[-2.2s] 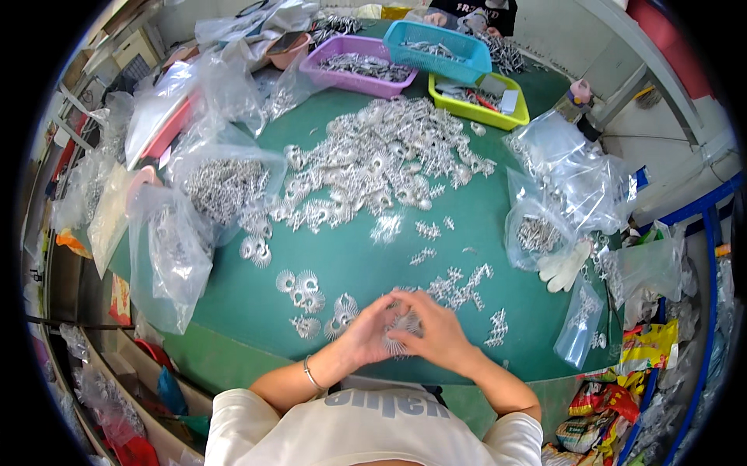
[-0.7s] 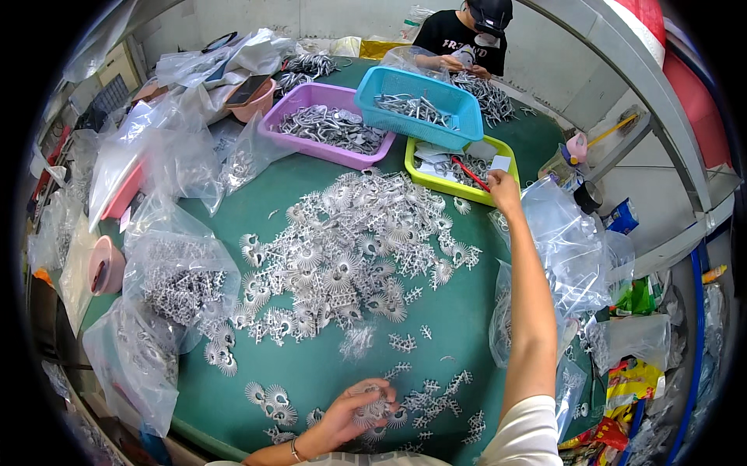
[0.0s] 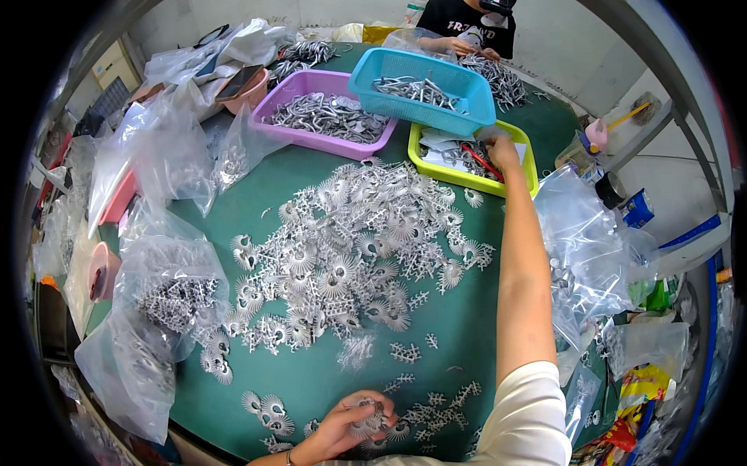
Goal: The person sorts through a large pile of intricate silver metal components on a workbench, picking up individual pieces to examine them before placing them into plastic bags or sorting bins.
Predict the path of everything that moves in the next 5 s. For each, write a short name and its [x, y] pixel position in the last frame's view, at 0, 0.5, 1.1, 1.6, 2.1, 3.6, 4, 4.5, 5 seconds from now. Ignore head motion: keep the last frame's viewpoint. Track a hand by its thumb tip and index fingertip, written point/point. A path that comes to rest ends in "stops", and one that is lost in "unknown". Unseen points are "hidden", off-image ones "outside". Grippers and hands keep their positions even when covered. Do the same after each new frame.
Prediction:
red pen: [481, 161] [481, 161] [481, 161] [481, 161] [481, 161] [489, 152] stops
right hand: [487, 147]/[486, 142] [490, 146]/[490, 140] [497, 130]/[502, 129] [502, 71]/[504, 71] [515, 182]/[517, 175] [497, 176]/[507, 172] [509, 175]/[509, 171] [502, 171]/[503, 169] [503, 177]/[507, 173]

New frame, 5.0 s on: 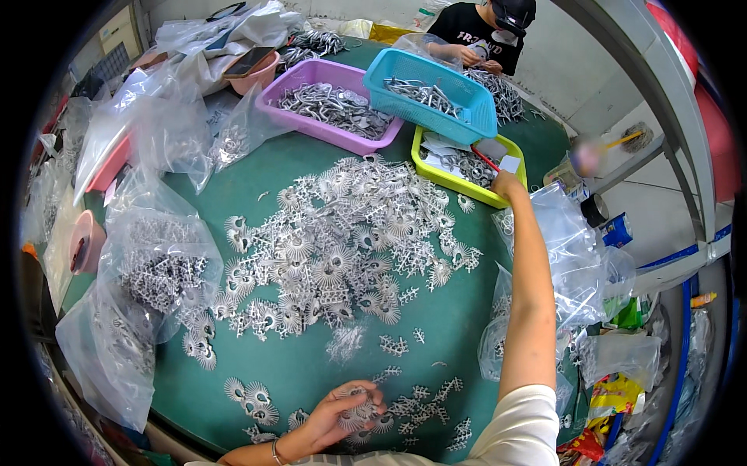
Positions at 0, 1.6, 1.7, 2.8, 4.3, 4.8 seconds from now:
bunch of silver fan-shaped pieces: hidden [358, 410] [358, 411] [328, 436] hidden hidden
right hand: [494, 187]/[497, 184] [497, 174]/[494, 173] [498, 175]/[494, 173] [409, 416]/[412, 405] [416, 435]/[415, 429] [508, 362]/[510, 358]

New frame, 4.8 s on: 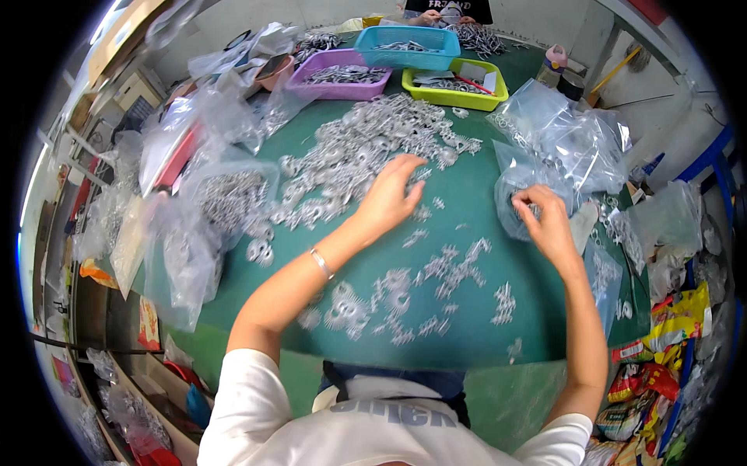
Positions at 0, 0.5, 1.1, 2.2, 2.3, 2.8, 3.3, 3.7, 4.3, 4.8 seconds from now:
small silver ring: hidden hidden hidden hidden hidden [475, 108] [462, 80] hidden hidden hidden
left hand: [419, 183]/[423, 160] [447, 104]/[453, 93] [448, 106]/[456, 97] [447, 117]/[455, 102] [447, 117]/[455, 101] [451, 114]/[457, 97] [453, 109]/[456, 94] [424, 217]/[425, 194] [324, 278]/[327, 258] [353, 323]/[348, 300]
right hand: [519, 204]/[520, 202] [510, 95]/[510, 93] [490, 101]/[491, 94] [480, 99]/[481, 97] [478, 106]/[479, 104] [476, 105]/[478, 104] [465, 76]/[456, 81] [373, 70]/[371, 73] [426, 203]/[419, 194] [419, 290]/[414, 268]

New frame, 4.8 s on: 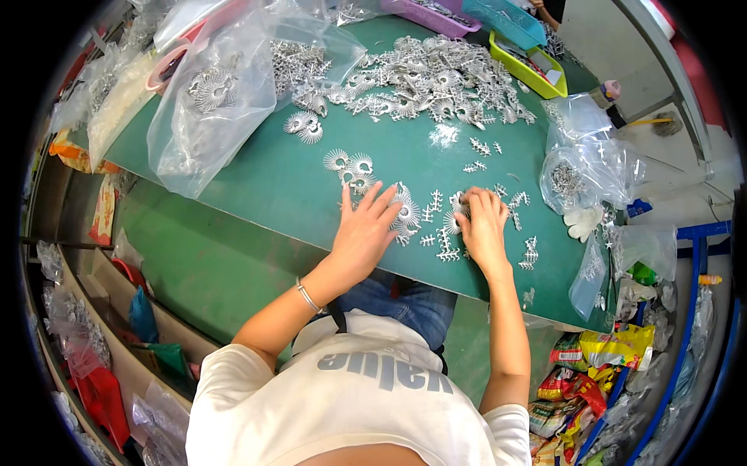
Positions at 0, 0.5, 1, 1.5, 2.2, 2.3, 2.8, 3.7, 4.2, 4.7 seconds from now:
small stack of silver fan-shaped pieces: [399, 198] [406, 204] [395, 182] [358, 186] [331, 183] [332, 187] [339, 194] [352, 207] [358, 199] [364, 205]
silver fan-shaped piece: [372, 219] [372, 219] [372, 219] [372, 219] [372, 219] [372, 219] [364, 212] [376, 184] [394, 191] [398, 206]
silver fan-shaped piece: [460, 203] [460, 203] [460, 203] [458, 223] [405, 230] [404, 231] [429, 212] [432, 202] [425, 207] [437, 198]
silver fan-shaped piece: [404, 227] [404, 227] [404, 227] [404, 227] [404, 227] [404, 227] [404, 227] [434, 207] [427, 213] [439, 203]
left hand: [392, 230]/[399, 203] [397, 218]/[410, 192] [389, 181]/[399, 166] [361, 159]/[387, 156] [320, 161]/[352, 146] [328, 170]/[350, 148] [363, 222]/[362, 198] [362, 186]/[369, 175] [379, 197]/[383, 188] [387, 210]/[395, 205]
right hand: [459, 216]/[464, 194] [474, 213]/[485, 205] [468, 217]/[478, 194] [458, 237]/[461, 215] [401, 239]/[407, 220] [399, 244]/[407, 222] [408, 228]/[411, 195] [429, 175]/[414, 183] [411, 197]/[406, 191] [412, 223]/[412, 206]

